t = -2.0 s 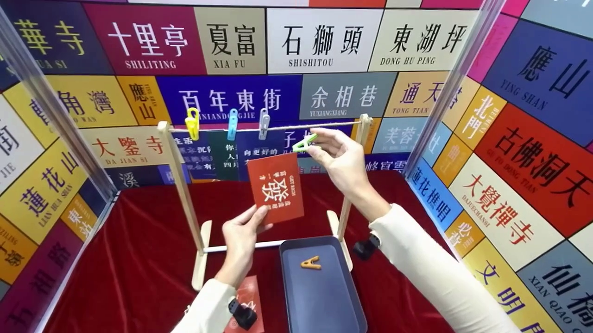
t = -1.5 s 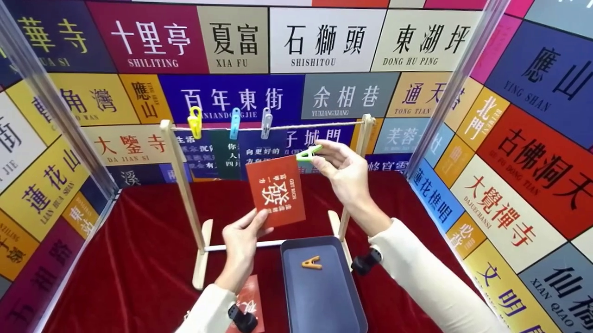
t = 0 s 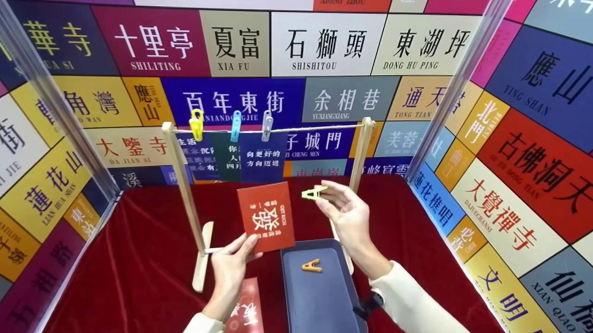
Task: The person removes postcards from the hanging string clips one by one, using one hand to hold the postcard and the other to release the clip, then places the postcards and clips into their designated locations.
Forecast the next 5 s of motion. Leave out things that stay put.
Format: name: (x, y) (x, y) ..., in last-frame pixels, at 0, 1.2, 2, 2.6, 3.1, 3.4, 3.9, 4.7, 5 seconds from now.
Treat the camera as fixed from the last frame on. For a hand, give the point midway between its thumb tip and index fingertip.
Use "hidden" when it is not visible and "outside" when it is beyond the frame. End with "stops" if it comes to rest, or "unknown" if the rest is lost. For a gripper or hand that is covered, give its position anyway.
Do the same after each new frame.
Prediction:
red postcard with large white character: (267, 217) (259, 236) (255, 257) (251, 270) (250, 282) (249, 289) (245, 297) (240, 303) (240, 305)
green clip: (313, 192) (313, 219) (311, 233) (304, 249) (302, 259) (303, 267) (303, 271) (311, 276) (312, 276)
left hand: (257, 229) (250, 246) (248, 266) (245, 281) (244, 293) (242, 299) (240, 305) (235, 310) (234, 311)
right hand: (324, 187) (323, 212) (320, 227) (315, 242) (313, 254) (313, 261) (314, 266) (321, 270) (321, 269)

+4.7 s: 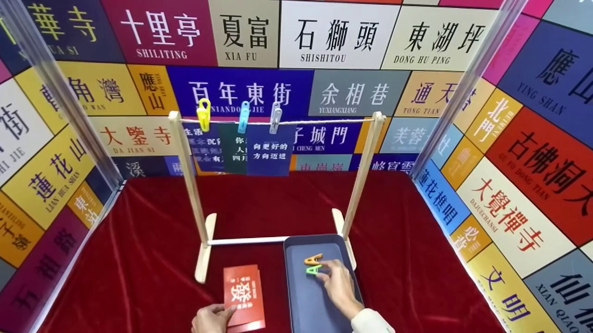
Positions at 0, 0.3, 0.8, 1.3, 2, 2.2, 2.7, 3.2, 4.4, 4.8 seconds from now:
left hand: (238, 302) (237, 303) (236, 302) (236, 302) (236, 303) (236, 302) (236, 294) (238, 288) (248, 262) (252, 251)
right hand: (324, 265) (324, 264) (325, 264) (324, 264) (324, 266) (325, 266) (328, 264) (330, 263) (324, 244) (322, 234)

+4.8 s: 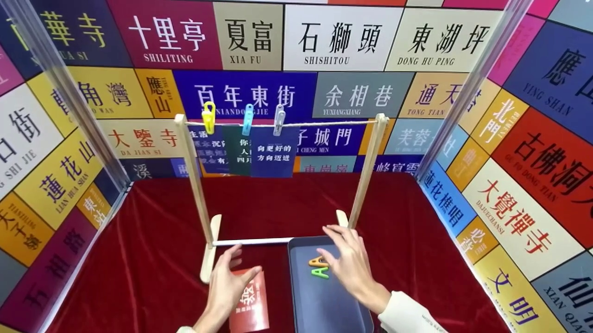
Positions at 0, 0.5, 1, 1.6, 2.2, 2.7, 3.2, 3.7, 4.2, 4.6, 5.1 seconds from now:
left hand: (256, 252) (260, 239) (263, 226) (264, 206) (265, 194) (265, 184) (263, 174) (261, 167) (264, 163) stops
right hand: (326, 235) (320, 228) (316, 218) (313, 200) (310, 182) (306, 158) (301, 140) (292, 131) (287, 115) (283, 108) (283, 107)

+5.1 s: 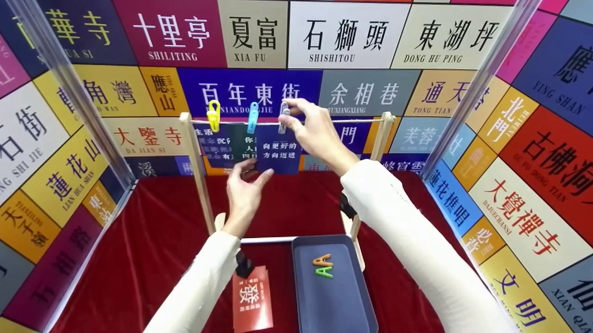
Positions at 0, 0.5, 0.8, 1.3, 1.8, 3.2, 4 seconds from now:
pale gray clip: (284, 118) (283, 120) (283, 123) (284, 124) (285, 119) (299, 111) (314, 113)
right hand: (288, 106) (288, 109) (288, 112) (288, 114) (289, 110) (306, 100) (323, 101)

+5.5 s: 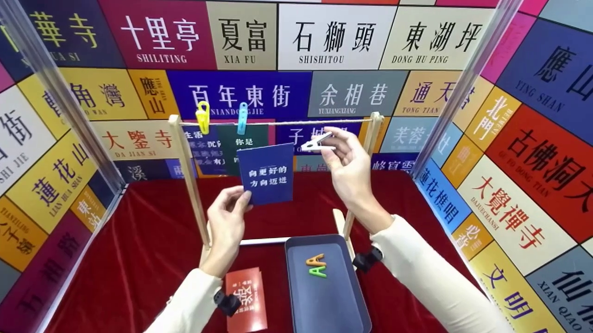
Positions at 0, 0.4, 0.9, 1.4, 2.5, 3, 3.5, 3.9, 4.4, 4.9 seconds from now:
navy blue postcard with two lines of white text: (267, 175) (266, 175) (264, 180) (263, 186) (267, 203) (269, 213) (271, 220) (272, 228) (271, 236) (268, 243)
pale gray clip: (316, 143) (320, 148) (323, 156) (323, 165) (323, 186) (323, 195) (321, 207) (321, 215) (321, 227) (321, 237)
left hand: (256, 186) (254, 187) (254, 192) (252, 198) (254, 214) (256, 223) (259, 229) (260, 237) (260, 244) (257, 253)
right hand: (330, 134) (333, 140) (335, 147) (335, 156) (335, 176) (334, 187) (332, 198) (333, 206) (332, 218) (332, 228)

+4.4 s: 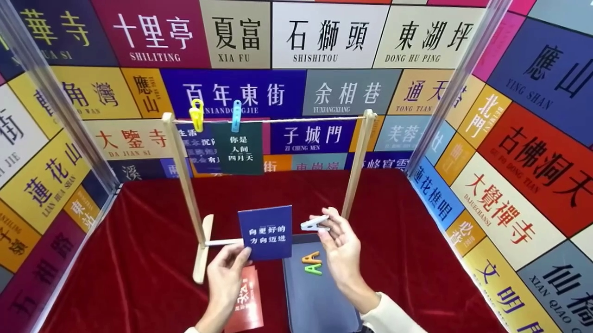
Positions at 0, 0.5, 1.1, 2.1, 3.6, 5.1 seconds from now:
navy blue postcard with two lines of white text: (266, 233) (263, 241) (263, 248) (259, 266) (249, 289) (242, 297)
pale gray clip: (315, 224) (315, 234) (314, 244) (312, 260) (313, 273) (313, 284)
left hand: (255, 242) (252, 250) (253, 257) (248, 275) (239, 295) (234, 302)
right hand: (326, 215) (326, 225) (327, 236) (324, 252) (326, 266) (324, 275)

